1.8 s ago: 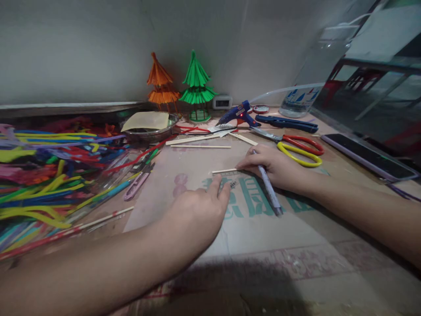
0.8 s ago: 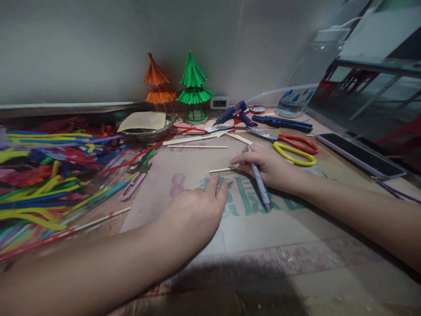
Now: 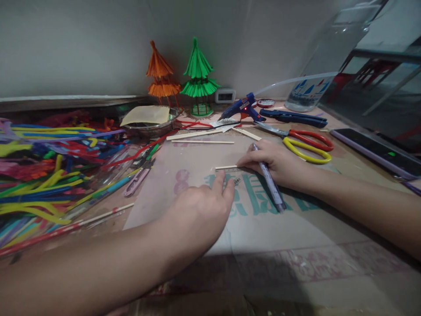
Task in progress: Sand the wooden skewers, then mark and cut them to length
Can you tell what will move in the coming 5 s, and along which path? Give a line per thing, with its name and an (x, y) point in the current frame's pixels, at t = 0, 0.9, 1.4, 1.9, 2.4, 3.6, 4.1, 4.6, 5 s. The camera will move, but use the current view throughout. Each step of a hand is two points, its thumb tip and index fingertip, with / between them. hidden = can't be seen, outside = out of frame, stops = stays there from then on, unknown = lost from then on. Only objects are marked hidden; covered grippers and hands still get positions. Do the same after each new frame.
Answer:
purple pen: (269, 180) (271, 181) (271, 181) (269, 181) (270, 181) (269, 182) (312, 154) (302, 148) (300, 150)
left hand: (213, 203)/(229, 184) (214, 203)/(231, 184) (213, 202)/(230, 184) (214, 202)/(231, 183) (212, 201)/(228, 184) (213, 194)/(227, 188) (215, 191)/(223, 192) (209, 193)/(225, 189) (206, 195)/(222, 191)
right hand: (243, 166)/(237, 168) (244, 167)/(238, 170) (245, 167)/(238, 169) (245, 167)/(238, 169) (245, 167)/(239, 170) (245, 168)/(238, 171) (259, 149)/(252, 155) (257, 152)/(271, 158) (256, 156)/(269, 160)

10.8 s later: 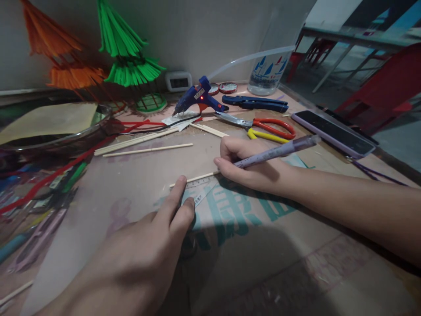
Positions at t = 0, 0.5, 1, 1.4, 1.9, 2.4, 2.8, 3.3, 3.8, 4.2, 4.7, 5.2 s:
purple pen: (271, 154) (268, 155) (267, 145) (253, 156) (259, 141) (238, 158) (257, 139) (261, 147) (256, 152) (256, 151) (256, 150) (259, 154)
wooden skewer: hidden hidden (203, 175) (202, 170) (155, 139) hidden hidden hidden hidden hidden hidden hidden
right hand: (216, 163)/(230, 166) (215, 162)/(231, 165) (215, 156)/(232, 160) (210, 161)/(215, 165) (224, 135)/(212, 156) unknown

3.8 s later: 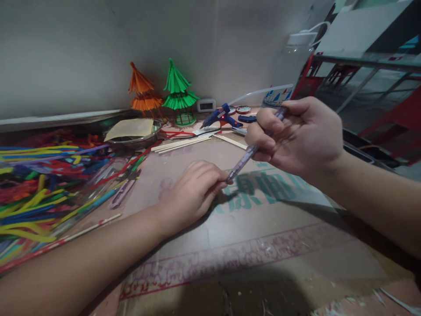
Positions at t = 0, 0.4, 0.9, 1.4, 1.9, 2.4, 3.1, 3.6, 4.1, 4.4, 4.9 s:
purple pen: (254, 147) (254, 146) (254, 146) (254, 146) (257, 143) (256, 145) (255, 146) (255, 145) (254, 145) (233, 231) (233, 231)
left hand: (225, 184)/(226, 187) (226, 184)/(225, 187) (227, 184)/(227, 186) (229, 191)/(229, 186) (223, 185)/(230, 186) (223, 183)/(229, 187) (222, 183)/(228, 186) (223, 185)/(228, 187) (230, 188)/(227, 190) (225, 182)/(227, 188) (224, 200)/(222, 200)
right hand: (276, 94)/(284, 129) (276, 92)/(284, 128) (278, 90)/(282, 131) (281, 88)/(289, 127) (287, 85)/(293, 123) (282, 92)/(290, 125) (280, 95)/(287, 125) (284, 84)/(284, 125) (279, 90)/(266, 130) (240, 132)/(242, 158) (232, 153)/(229, 161)

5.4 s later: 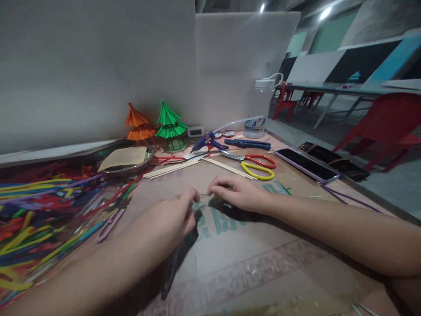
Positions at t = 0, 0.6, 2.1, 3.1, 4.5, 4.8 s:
purple pen: (171, 268) (221, 195) (237, 174) (236, 184) (246, 187) (244, 188)
wooden skewer: hidden hidden (223, 164) (209, 181) (188, 177) (188, 178)
left hand: (192, 208)/(199, 205) (192, 185)/(195, 167) (189, 219)/(193, 212) (184, 200)/(189, 193) (159, 175)/(160, 187) (161, 175)/(161, 189)
right hand: (209, 189)/(207, 196) (202, 204)/(213, 202) (230, 167)/(231, 169) (213, 182)/(212, 184) (216, 181)/(217, 183) (215, 183)/(213, 184)

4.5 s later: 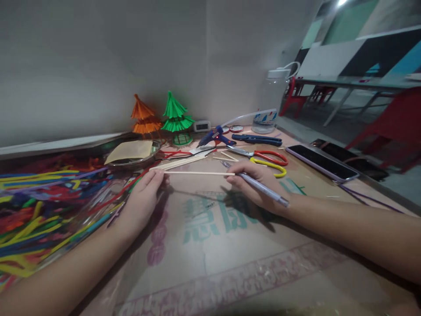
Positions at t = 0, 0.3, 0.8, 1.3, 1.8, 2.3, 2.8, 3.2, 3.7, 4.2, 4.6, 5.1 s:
purple pen: (258, 185) (256, 185) (259, 188) (252, 191) (249, 204) (245, 203) (236, 179) (234, 180) (232, 189) (233, 194) stops
wooden skewer: (196, 173) (196, 174) (231, 171) (225, 176) (217, 197) (217, 194) (219, 180) (219, 183) (216, 192) (213, 196) stops
left hand: (166, 170)/(167, 182) (169, 170)/(168, 184) (197, 205)/(198, 215) (185, 188)/(191, 181) (194, 200)/(198, 199) (184, 194)/(187, 195) (210, 234)/(216, 216) (207, 227)/(213, 216) (194, 231)/(212, 209) (190, 240)/(212, 215) (191, 239)/(213, 212) (190, 239)/(213, 212)
right hand: (226, 178)/(227, 180) (225, 179)/(223, 180) (221, 175)/(213, 183) (225, 186)/(213, 181) (223, 203)/(210, 201) (222, 197)/(213, 196) (222, 181)/(221, 180) (222, 182)/(222, 182) (221, 190)/(219, 193) (218, 196)/(214, 198) stops

